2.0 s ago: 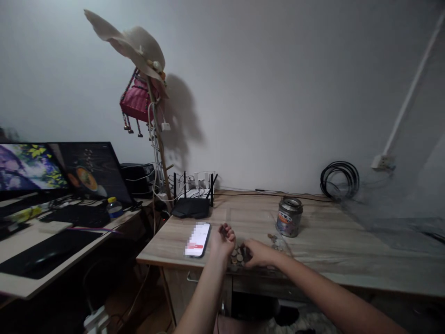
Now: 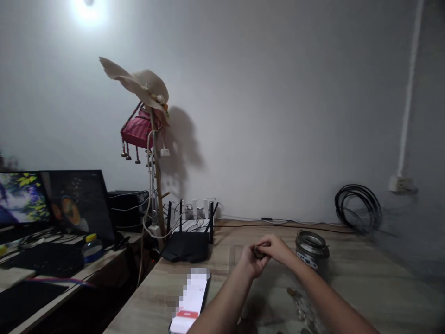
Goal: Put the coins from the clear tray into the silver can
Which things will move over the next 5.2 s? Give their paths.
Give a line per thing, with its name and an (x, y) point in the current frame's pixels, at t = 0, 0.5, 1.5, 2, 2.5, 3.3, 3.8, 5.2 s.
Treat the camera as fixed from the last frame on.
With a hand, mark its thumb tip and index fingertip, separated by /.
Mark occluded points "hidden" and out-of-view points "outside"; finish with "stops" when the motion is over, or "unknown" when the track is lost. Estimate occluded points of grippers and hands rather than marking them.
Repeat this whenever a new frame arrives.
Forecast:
handful of coins: (258, 252) (258, 256) (255, 263) (257, 262) (259, 259) (258, 257) (258, 258) (251, 256)
left hand: (259, 246)/(264, 241) (262, 245)/(266, 248) (262, 252)/(265, 251) (266, 253)/(265, 255) (263, 250)/(263, 253) (262, 246)/(263, 251) (262, 254)/(265, 252) (255, 249)/(257, 246)
right hand: (259, 250)/(256, 249) (263, 245)/(262, 248) (315, 237)/(311, 236) (267, 245)/(266, 248) (284, 235)/(279, 234) (269, 242)/(266, 241) (295, 231)/(292, 230) (304, 228)/(301, 226)

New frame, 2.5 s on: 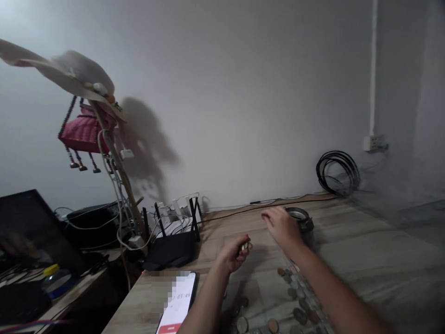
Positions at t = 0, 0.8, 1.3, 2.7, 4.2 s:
right hand: (266, 217)/(261, 216) (252, 228)/(250, 227) (277, 210)/(274, 210) (286, 205)/(283, 203) (296, 211)/(293, 211)

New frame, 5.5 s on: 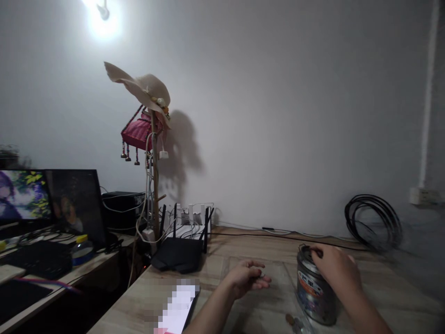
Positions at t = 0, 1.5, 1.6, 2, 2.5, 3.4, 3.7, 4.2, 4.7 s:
silver coin: hidden hidden hidden (284, 248) (303, 237) (310, 253) hidden hidden hidden
left hand: (261, 272)/(263, 267) (252, 255)/(261, 264) (251, 253)/(262, 265) stops
right hand: (315, 251)/(311, 252) (270, 264)/(264, 261) (260, 276)/(254, 276) (288, 250)/(285, 251) (302, 247)/(299, 244) (316, 253)/(314, 254) (304, 246)/(301, 243) (265, 270)/(260, 271) (314, 253)/(313, 256)

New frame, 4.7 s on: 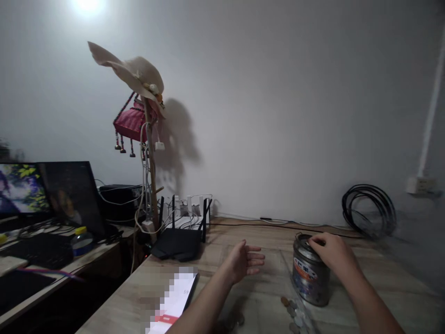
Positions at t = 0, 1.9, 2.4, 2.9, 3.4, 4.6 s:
left hand: (247, 240)/(260, 250) (243, 248)/(249, 252) (250, 253)/(256, 258) (248, 251)/(247, 257) (243, 249)/(244, 252) (243, 249)/(246, 251)
right hand: (311, 241)/(310, 244) outside outside (256, 281)/(253, 277) outside outside

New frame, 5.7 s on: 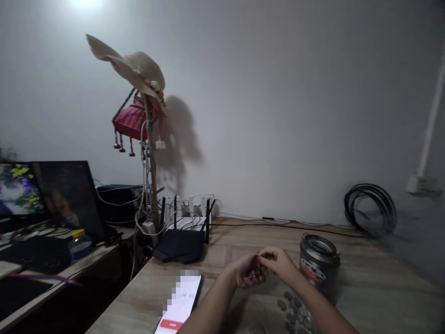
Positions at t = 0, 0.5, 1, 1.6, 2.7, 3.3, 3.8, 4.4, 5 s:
left hand: (263, 253)/(265, 274) (261, 256)/(264, 264) (261, 256)/(265, 264) (259, 255)/(263, 260) (260, 264)/(265, 265) (267, 260)/(265, 261) (265, 252)/(270, 259) (264, 262)/(269, 262) (256, 246)/(267, 259)
right hand: (257, 258)/(258, 262) (321, 235)/(318, 234) (318, 241)/(318, 242) (297, 235)/(291, 235) (312, 233)/(309, 233) (320, 234)/(319, 228) (268, 248)/(269, 253) (320, 244)/(317, 244) (264, 264)/(263, 264)

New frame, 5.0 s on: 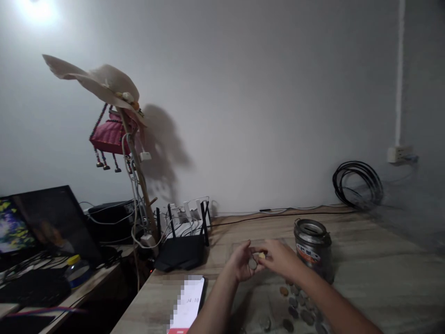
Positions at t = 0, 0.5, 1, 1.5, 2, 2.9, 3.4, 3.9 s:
gold coin: (261, 255) (297, 220) hidden hidden hidden hidden hidden hidden
left hand: (252, 240)/(264, 251) (253, 243)/(265, 250) (253, 244)/(261, 248) (244, 241)/(254, 242) (247, 239)/(259, 247) (243, 235)/(260, 243) (243, 237)/(258, 245) (282, 298)/(282, 301)
right hand: (260, 255)/(260, 256) (296, 224)/(296, 225) (312, 229)/(310, 230) (304, 224)/(297, 224) (252, 265)/(249, 264) (260, 257)/(258, 259) (310, 222)/(308, 224) (290, 289)/(284, 281)

